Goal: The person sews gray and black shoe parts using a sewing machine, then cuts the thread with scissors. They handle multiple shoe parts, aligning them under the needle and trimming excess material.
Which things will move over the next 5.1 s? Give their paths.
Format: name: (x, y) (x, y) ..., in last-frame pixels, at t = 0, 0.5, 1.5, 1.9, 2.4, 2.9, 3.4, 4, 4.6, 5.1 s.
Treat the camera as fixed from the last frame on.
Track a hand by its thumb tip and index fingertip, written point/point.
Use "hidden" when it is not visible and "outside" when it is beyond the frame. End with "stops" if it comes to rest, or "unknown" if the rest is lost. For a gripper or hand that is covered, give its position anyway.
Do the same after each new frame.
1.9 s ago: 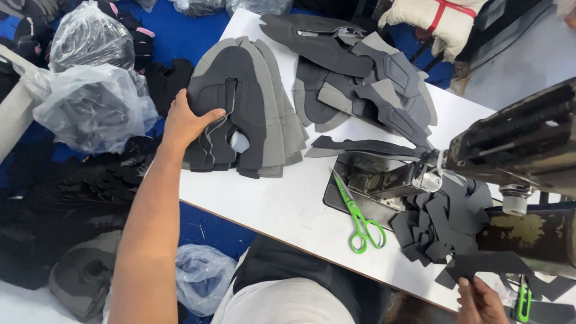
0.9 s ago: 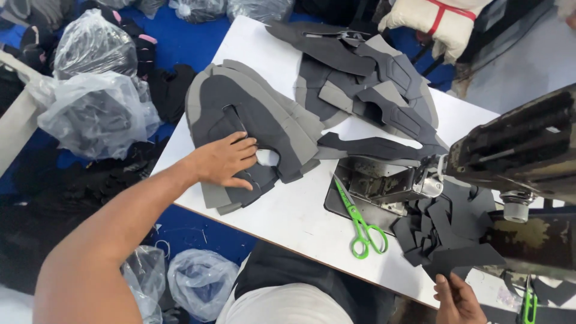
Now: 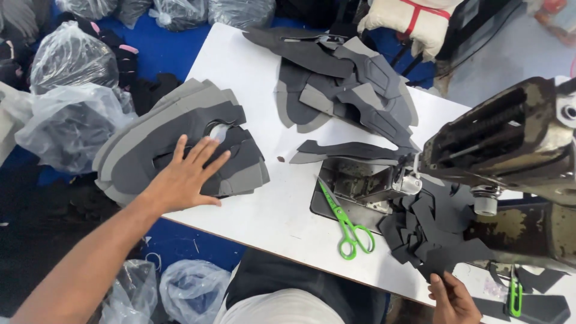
stack of gray and black shoe uppers: (180, 146) (196, 136) (229, 126) stops
gray and black shoe upper: (178, 155) (202, 134) (201, 122) (263, 170) (385, 245) (374, 236) (375, 237) (375, 239) (370, 238) (368, 240)
small curved black fabric piece: (455, 253) (436, 244) (349, 255) (302, 261) hidden hidden hidden hidden hidden hidden
left hand: (224, 206)/(233, 152) (262, 137)/(232, 99) (192, 130)/(142, 106) (237, 202)/(231, 182) (352, 245)/(356, 235) (336, 236)/(345, 235) (348, 251)/(350, 239) (348, 255)/(349, 237) (342, 253)/(343, 234) (340, 250)/(342, 231)
right hand: (437, 276)/(443, 273) (420, 270)/(427, 263) (367, 282)/(362, 270) (320, 289)/(318, 272) (446, 280)/(444, 271) (359, 277)/(362, 260) (354, 274)/(357, 256) (353, 272)/(356, 254) (376, 266)/(371, 248) (360, 270)/(365, 245)

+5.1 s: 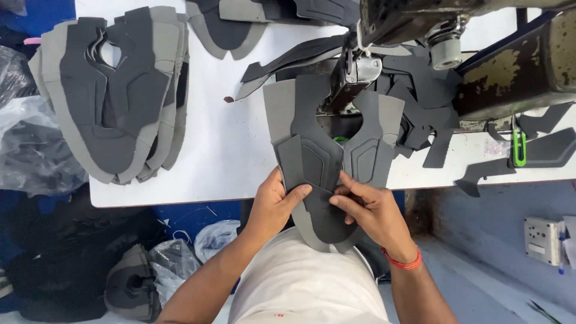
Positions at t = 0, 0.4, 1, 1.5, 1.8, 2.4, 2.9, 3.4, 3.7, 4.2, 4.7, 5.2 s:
gray and black shoe upper: (337, 166) (336, 165) (339, 166) (348, 164) (348, 164) (349, 163) (349, 163) (350, 162) (339, 164) (337, 169) (362, 171) (353, 170)
left hand: (308, 188)/(306, 167) (317, 200)/(312, 176) (319, 201)/(320, 191) (322, 197)/(320, 188) (323, 196)/(320, 186) (325, 198)/(323, 191) (326, 197)/(324, 189) (327, 198)/(326, 189) (327, 200)/(326, 187) (333, 207)/(332, 192) (354, 214)/(353, 202) (342, 202)/(339, 193)
right hand: (339, 199)/(338, 172) (339, 198)/(339, 170) (368, 190)/(378, 173) (387, 196)/(395, 168) (387, 194)/(394, 167) (389, 194)/(396, 167) (388, 192)/(396, 167) (389, 189)/(400, 161) (389, 191)/(396, 175) (349, 205)/(351, 186) (372, 212)/(375, 201) (363, 211)/(365, 202)

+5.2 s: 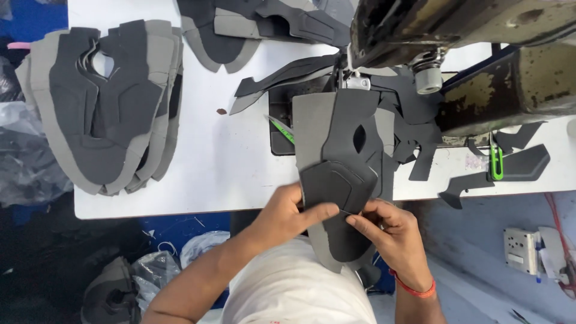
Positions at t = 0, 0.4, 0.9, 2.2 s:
gray and black shoe upper: (344, 180) (348, 182) (352, 184) (355, 167)
left hand: (333, 212)/(329, 202) (330, 182)/(323, 171) (332, 176)/(325, 178) (336, 148)/(332, 158)

